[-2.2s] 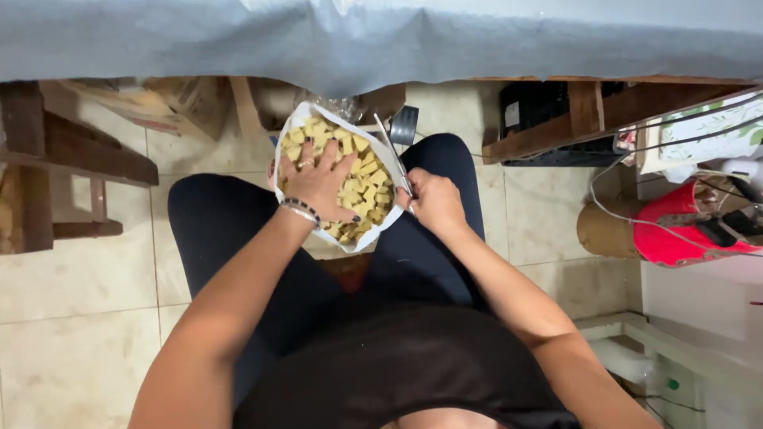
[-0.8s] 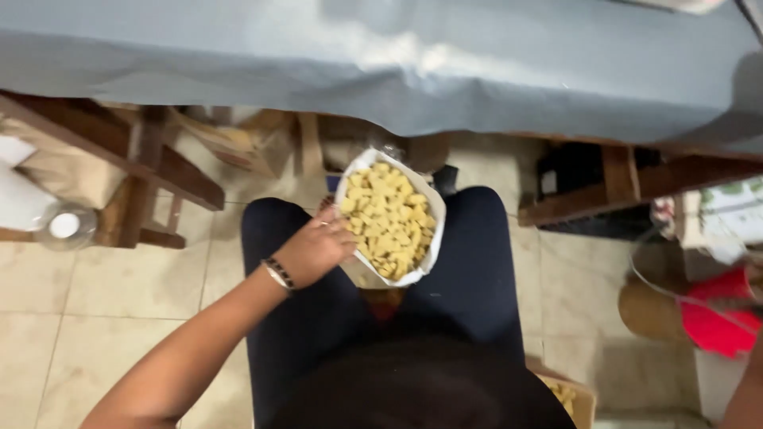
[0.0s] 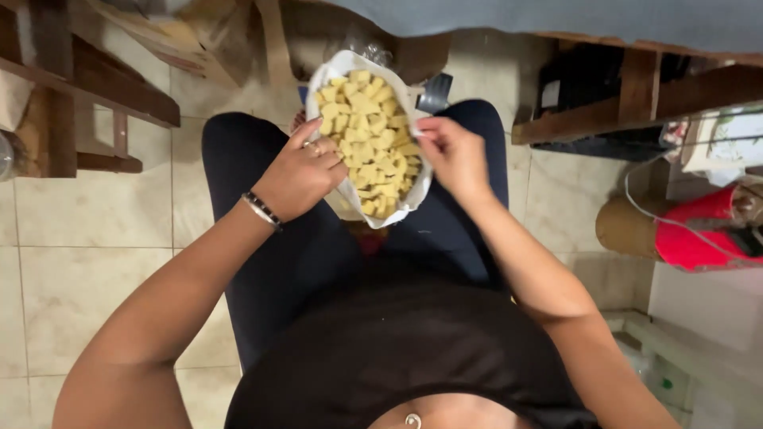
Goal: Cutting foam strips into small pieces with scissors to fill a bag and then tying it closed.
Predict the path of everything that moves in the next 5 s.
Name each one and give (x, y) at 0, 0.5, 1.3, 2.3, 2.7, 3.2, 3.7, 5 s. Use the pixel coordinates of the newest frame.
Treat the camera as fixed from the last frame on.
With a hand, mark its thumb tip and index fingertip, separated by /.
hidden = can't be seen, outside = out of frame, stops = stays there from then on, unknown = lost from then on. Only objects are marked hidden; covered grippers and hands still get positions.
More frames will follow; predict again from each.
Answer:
white fabric bag of foam pieces: (367, 139) (368, 147) (414, 156) (368, 159) (349, 154) (346, 138) (346, 146) (349, 157)
left hand: (345, 171)/(338, 171) (378, 149)/(369, 159) (405, 104)/(393, 106) (364, 162)/(359, 162) (314, 193)/(310, 190) (326, 191)/(307, 192) (315, 196)/(304, 142) (351, 81)/(349, 82)
right hand: (415, 142)/(413, 128) (385, 166)/(392, 150) (459, 147)/(490, 103) (379, 214)/(374, 194) (382, 145)/(386, 102) (371, 168)/(356, 155) (362, 199)/(325, 152) (352, 187)/(318, 133)

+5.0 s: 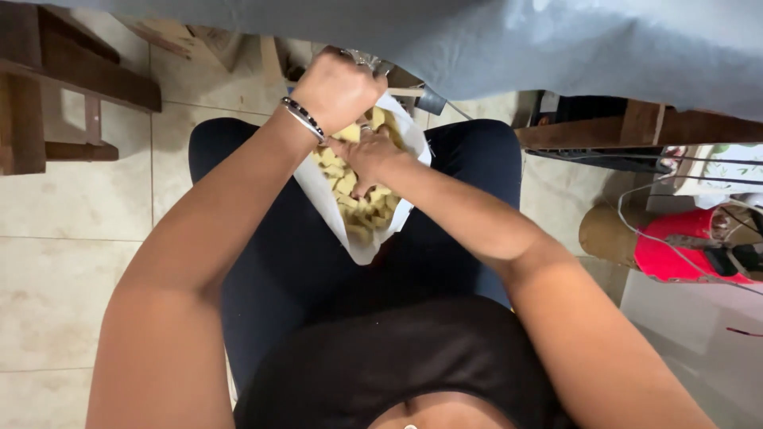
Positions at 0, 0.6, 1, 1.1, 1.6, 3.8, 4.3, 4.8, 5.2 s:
white fabric bag of foam pieces: (362, 179) (366, 176) (356, 143) (362, 151) (366, 135) (389, 188) stops
metal scissors: hidden hidden hidden hidden hidden outside (761, 195) (566, 244) (463, 269)
yellow foam strip: hidden hidden hidden hidden hidden hidden (240, 222) (298, 209) (350, 205)
left hand: (366, 90)/(364, 92) (376, 118)/(377, 99) (361, 240)/(362, 240) (366, 242)/(366, 243) (380, 240)/(377, 243) unknown
right hand: (357, 200)/(324, 140) (357, 191)/(349, 157) (368, 205)/(317, 193) (364, 203)/(324, 195) (364, 192)/(329, 188) outside unknown

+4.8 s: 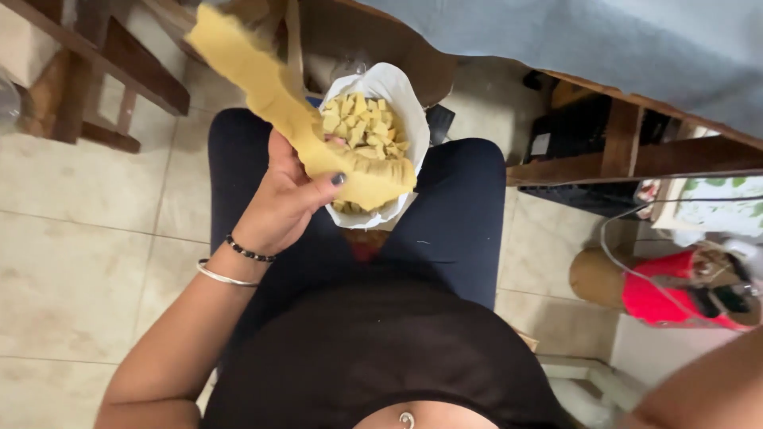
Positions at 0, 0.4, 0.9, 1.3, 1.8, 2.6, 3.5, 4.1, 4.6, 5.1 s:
metal scissors: (523, 194) (437, 224) (423, 220) (415, 214) (416, 221) (413, 222) (410, 215) (393, 213) (404, 216) (391, 210)
yellow foam strip: (298, 122) (340, 123) (335, 127) (324, 130) (346, 128) (345, 128) (349, 122) (341, 134) (348, 148) (342, 165)
left hand: (335, 178)/(309, 120) (358, 183)/(316, 90) (351, 182)/(323, 96) (359, 200)/(313, 102) (365, 204)/(332, 108) (364, 201)/(334, 114) (355, 191)/(342, 135) (368, 193)/(343, 162) (349, 181)/(332, 133) (360, 189)/(335, 157)
right hand: (757, 238)/(734, 224) (439, 283)/(438, 222) (421, 276)/(430, 226) (415, 260)/(440, 235) (415, 272)/(426, 231) (411, 276)/(423, 233) (412, 268)/(432, 239) (391, 257)/(412, 236) (404, 257)/(424, 237) (388, 264)/(411, 233)

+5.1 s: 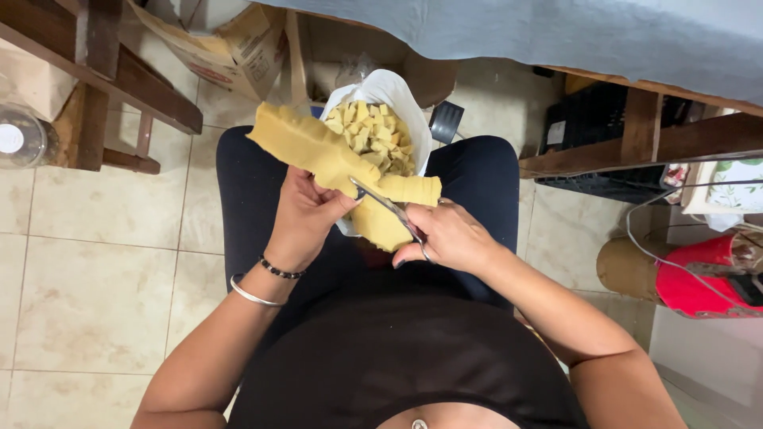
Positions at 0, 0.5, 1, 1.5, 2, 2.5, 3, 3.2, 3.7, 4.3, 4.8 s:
metal scissors: (396, 211) (395, 206) (388, 208) (386, 200) (379, 200) (373, 194) (448, 146) (433, 161) (377, 179) (416, 161) (408, 204)
yellow foam strip: (341, 169) (344, 167) (356, 182) (349, 180) (358, 197) (356, 194) (345, 183) (335, 176) (311, 146) (367, 85) (344, 63)
left hand: (360, 193)/(334, 162) (342, 181)/(313, 133) (357, 198)/(345, 171) (332, 172)/(320, 148) (342, 190)/(343, 185) (367, 190)/(378, 173) (349, 147)/(349, 124) (334, 135)/(337, 116) (297, 131)/(320, 79) (379, 215)/(373, 183) (362, 179)/(358, 150)
right hand: (396, 265)/(417, 232) (394, 254)/(415, 232) (386, 265)/(403, 228) (385, 254)/(403, 224) (379, 251)/(395, 226) (370, 248)/(384, 221) (427, 206)/(428, 186) (415, 208)/(423, 183) (376, 224)/(380, 171) (385, 202)/(398, 166) (395, 281)/(405, 204)

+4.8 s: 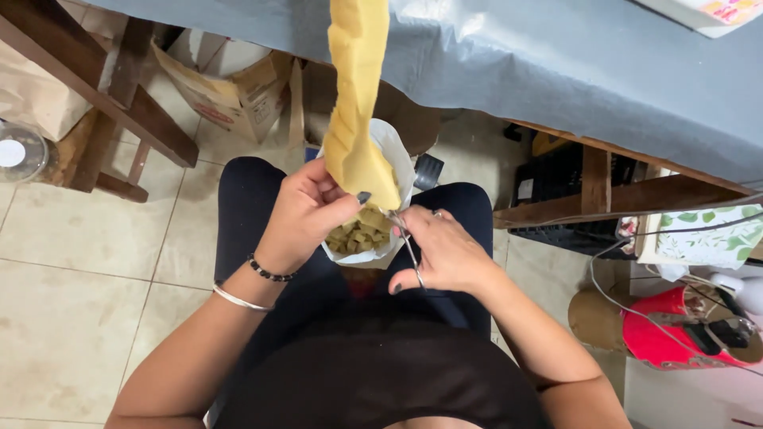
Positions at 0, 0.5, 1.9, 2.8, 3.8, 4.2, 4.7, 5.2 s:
metal scissors: (399, 226) (391, 217) (393, 221) (388, 215) (380, 218) (383, 218) (381, 220) (387, 218)
yellow foam strip: (354, 105) (341, 102) (365, 124) (357, 159) (358, 191) (357, 191) (362, 202) (365, 202)
left hand: (361, 200)/(360, 175) (356, 200)/(356, 186) (366, 210)/(356, 172) (368, 211)/(366, 192) (354, 203)/(353, 178) (355, 198)/(339, 165) (354, 200)/(345, 174) (348, 183)/(339, 160)
right hand: (386, 293)/(396, 229) (383, 274)/(403, 243) (385, 271)/(405, 251) (383, 276)/(403, 250) (381, 288)/(390, 236) (383, 282)/(389, 231) (382, 290)/(388, 242) (381, 264)/(384, 233)

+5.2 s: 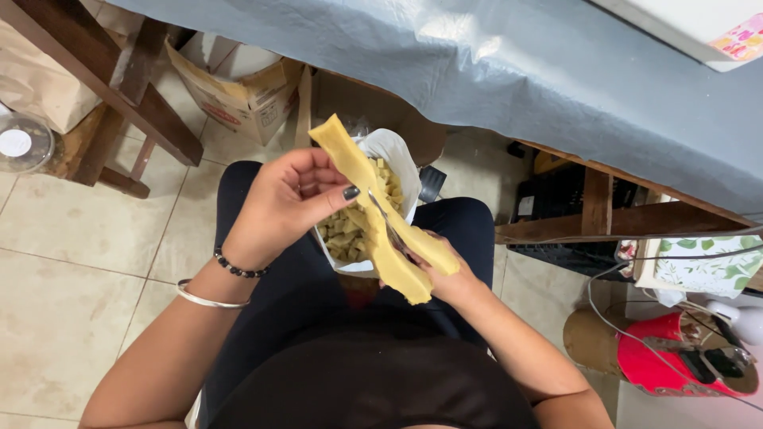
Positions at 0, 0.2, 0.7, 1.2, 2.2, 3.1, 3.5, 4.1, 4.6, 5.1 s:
metal scissors: (391, 229) (392, 233) (380, 219) (393, 236) (382, 224) (356, 229) (434, 252) (457, 226) (369, 227) (412, 203)
yellow foam strip: (372, 212) (375, 221) (389, 236) (390, 240) (369, 257) (336, 233) (329, 200) (339, 191) (353, 181) (350, 175)
left hand: (356, 193)/(347, 169) (360, 198)/(357, 178) (360, 209)/(349, 204) (369, 201)/(355, 183) (355, 199)/(360, 196) (337, 165)/(342, 166) (319, 129)/(323, 134) (333, 126)/(340, 117) (337, 116)/(356, 127) (373, 264)/(377, 216)
right hand: (383, 275)/(387, 243) (404, 279)/(393, 254) (397, 309)/(384, 259) (375, 294)/(380, 257) (376, 285)/(382, 255) (358, 269)/(365, 265) (453, 302)/(448, 289) (456, 267)/(441, 258) (367, 258)/(374, 227) (380, 239)/(387, 236)

